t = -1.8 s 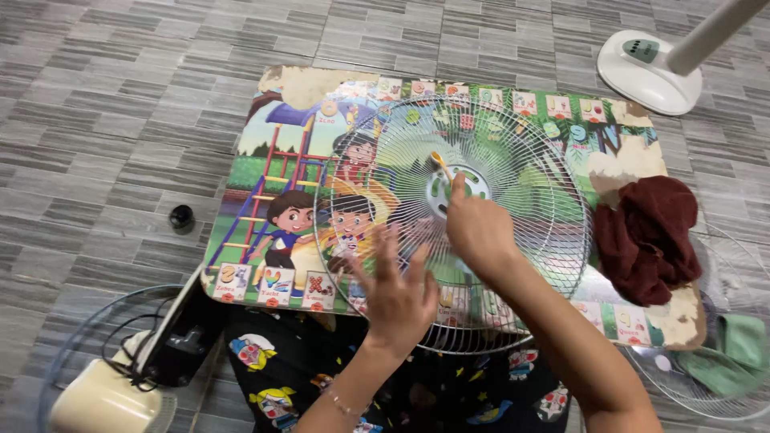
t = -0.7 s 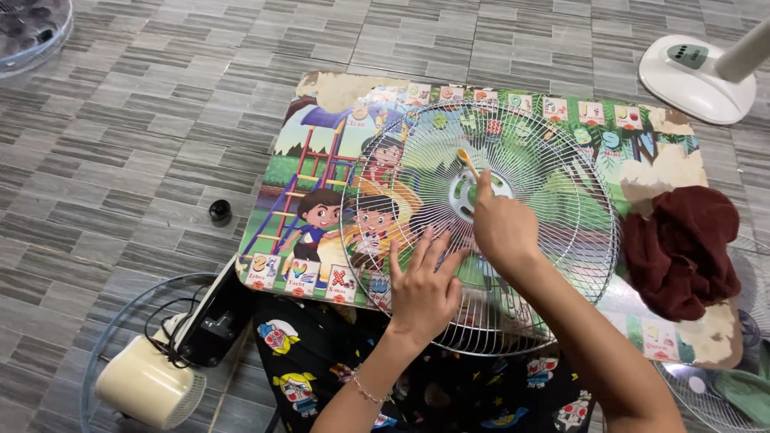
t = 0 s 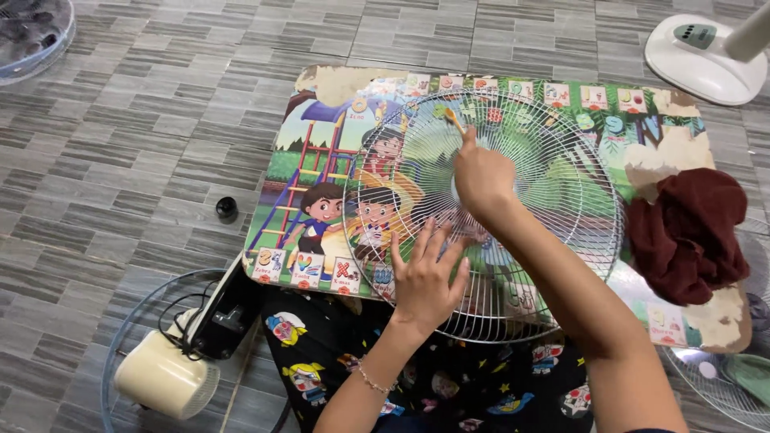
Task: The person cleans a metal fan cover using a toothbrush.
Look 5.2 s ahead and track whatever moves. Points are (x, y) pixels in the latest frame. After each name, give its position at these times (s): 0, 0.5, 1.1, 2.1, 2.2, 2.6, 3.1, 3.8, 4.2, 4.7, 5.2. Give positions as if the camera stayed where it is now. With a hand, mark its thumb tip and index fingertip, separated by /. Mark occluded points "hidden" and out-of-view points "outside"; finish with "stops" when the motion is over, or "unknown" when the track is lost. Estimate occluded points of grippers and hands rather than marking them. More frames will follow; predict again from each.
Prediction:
round metal wire fan cover: (484, 209) (489, 209) (466, 177) (468, 178) (468, 179) (470, 177) (467, 175) (476, 170) (478, 172) (469, 172) (464, 178)
orange and white toothbrush: (460, 126) (459, 122) (519, 260) (504, 279) (502, 255) (504, 268) (503, 253) (525, 274) (513, 249) (509, 248) (503, 246)
left hand: (463, 262)/(462, 245) (465, 259)/(466, 240) (439, 223)/(442, 207) (440, 223)/(443, 208) (439, 224)/(443, 208) (438, 223)/(443, 208) (437, 220)/(441, 207) (444, 219)/(447, 205) (444, 216)/(445, 203) (437, 218)/(439, 203) (436, 222)/(438, 208)
right hand: (472, 162)/(478, 124) (470, 155)/(477, 122) (549, 280)/(540, 259) (526, 290)/(536, 282) (522, 268)/(531, 262) (531, 284)/(531, 279) (523, 269)/(529, 263) (549, 295)/(550, 288) (523, 269)/(535, 271) (525, 271)/(532, 269) (513, 268)/(526, 274)

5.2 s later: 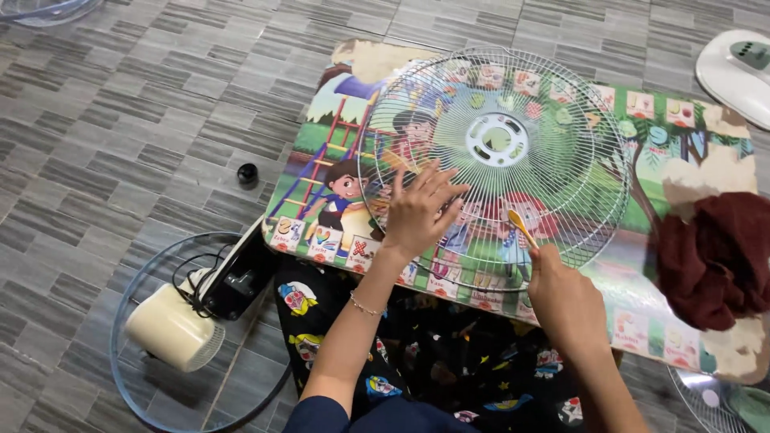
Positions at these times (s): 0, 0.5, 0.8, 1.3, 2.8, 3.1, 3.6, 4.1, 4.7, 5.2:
orange and white toothbrush: (526, 233) (528, 232) (532, 279) (527, 278) (536, 244) (540, 273) (560, 264) (560, 266) (556, 252) (561, 268)
right hand: (533, 257)/(546, 265) (537, 261)/(550, 267) (539, 302)/(551, 309) (535, 300)/(547, 301) (539, 265)/(551, 271) (546, 297)/(556, 304) (570, 288)/(572, 293) (566, 288)/(573, 296) (566, 275)/(575, 285) (567, 294)/(574, 301)

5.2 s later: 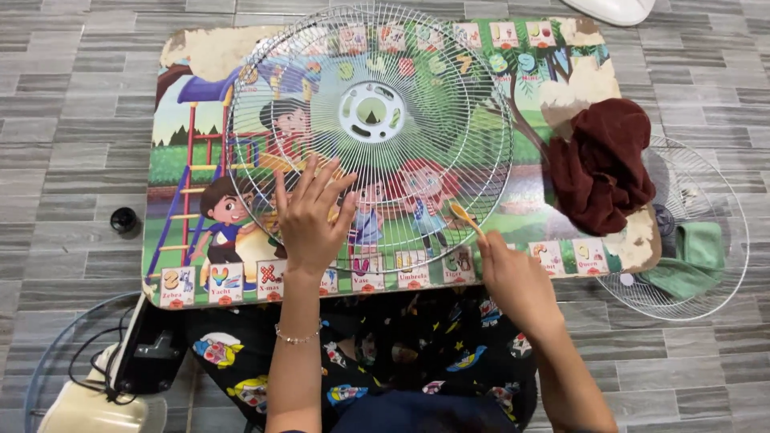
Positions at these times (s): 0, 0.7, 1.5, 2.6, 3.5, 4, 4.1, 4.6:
orange and white toothbrush: (470, 221) (452, 196) (467, 227) (458, 205) (476, 212) (479, 214) (468, 202) (486, 217)
right hand: (481, 245)/(490, 248) (463, 219)/(475, 221) (476, 248)/(482, 250) (469, 224)/(475, 236) (486, 233)/(490, 242) (490, 236)/(493, 243) (479, 216)/(485, 224) (496, 237)/(502, 244)

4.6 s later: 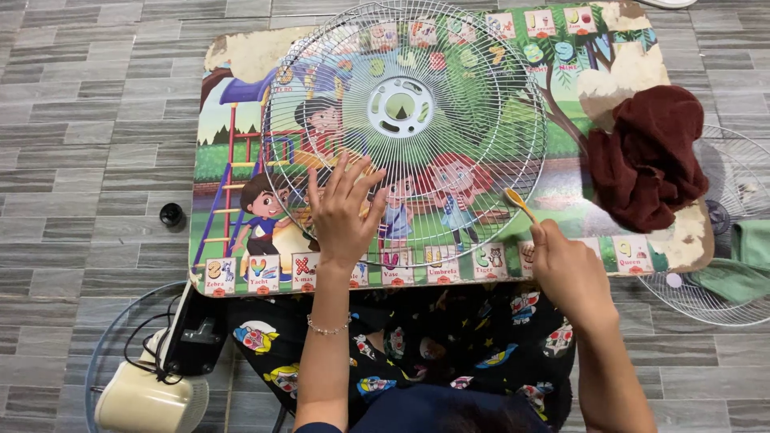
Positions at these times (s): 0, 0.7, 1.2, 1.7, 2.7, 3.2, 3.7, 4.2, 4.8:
orange and white toothbrush: (526, 209) (516, 191) (531, 211) (518, 179) (503, 173) (510, 191) (515, 205) (524, 211) (523, 196)
left hand: (384, 192)/(383, 176) (384, 191)/(382, 175) (384, 193)/(382, 178) (405, 213)/(379, 177) (464, 249)/(455, 206) (457, 257)/(452, 227) (456, 263)/(452, 234) stops
right hand: (536, 230)/(543, 238) (527, 209)/(537, 215) (541, 230)/(550, 233) (531, 200)/(538, 206) (516, 193)/(523, 202) (522, 211)/(530, 219) (524, 224)/(533, 235) (533, 234)/(539, 243) (531, 217)/(534, 230)

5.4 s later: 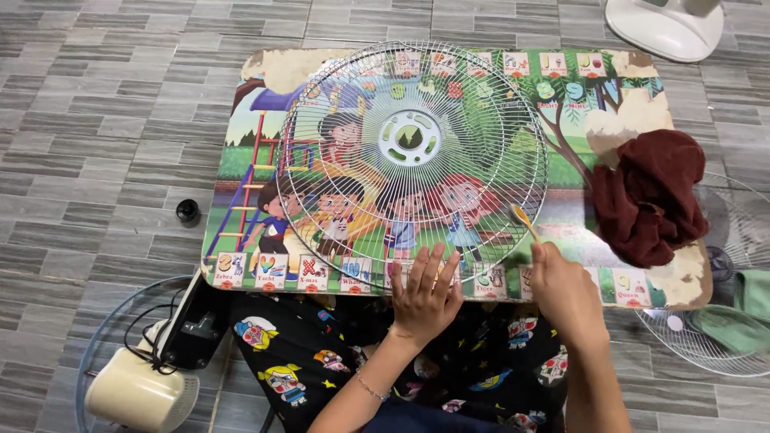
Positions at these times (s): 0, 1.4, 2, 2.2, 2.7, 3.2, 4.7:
orange and white toothbrush: (528, 225) (531, 219) (538, 227) (515, 198) (533, 212) (545, 213) (517, 169)
right hand: (535, 246)/(542, 261) (536, 238)/(543, 252) (543, 248)/(546, 261) (523, 219)/(526, 226) (540, 231)/(545, 245) (551, 231)/(551, 244) (525, 184)/(529, 204)

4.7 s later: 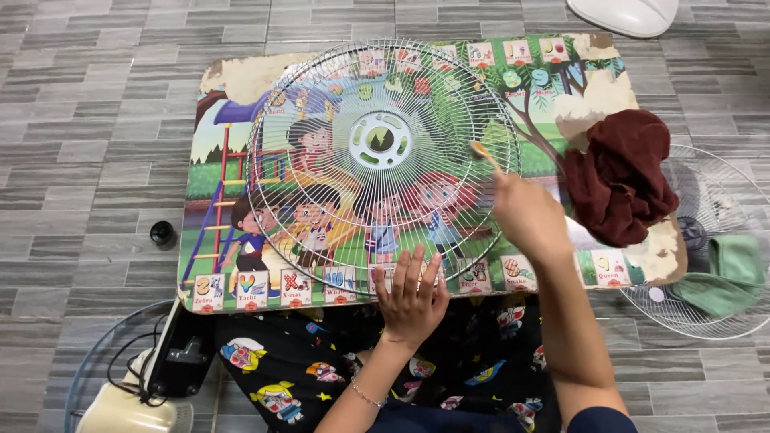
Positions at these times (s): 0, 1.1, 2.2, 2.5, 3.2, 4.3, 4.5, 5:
orange and white toothbrush: (492, 161) (535, 148) (506, 147) (515, 149) (517, 130) (506, 119) (485, 124) (501, 122)
right hand: (501, 176)/(507, 196) (539, 163)/(537, 180) (512, 164)/(521, 186) (524, 162)/(526, 186) (521, 142)/(526, 166) (512, 128)/(518, 155) (492, 138)/(502, 160) (508, 136)/(516, 156)

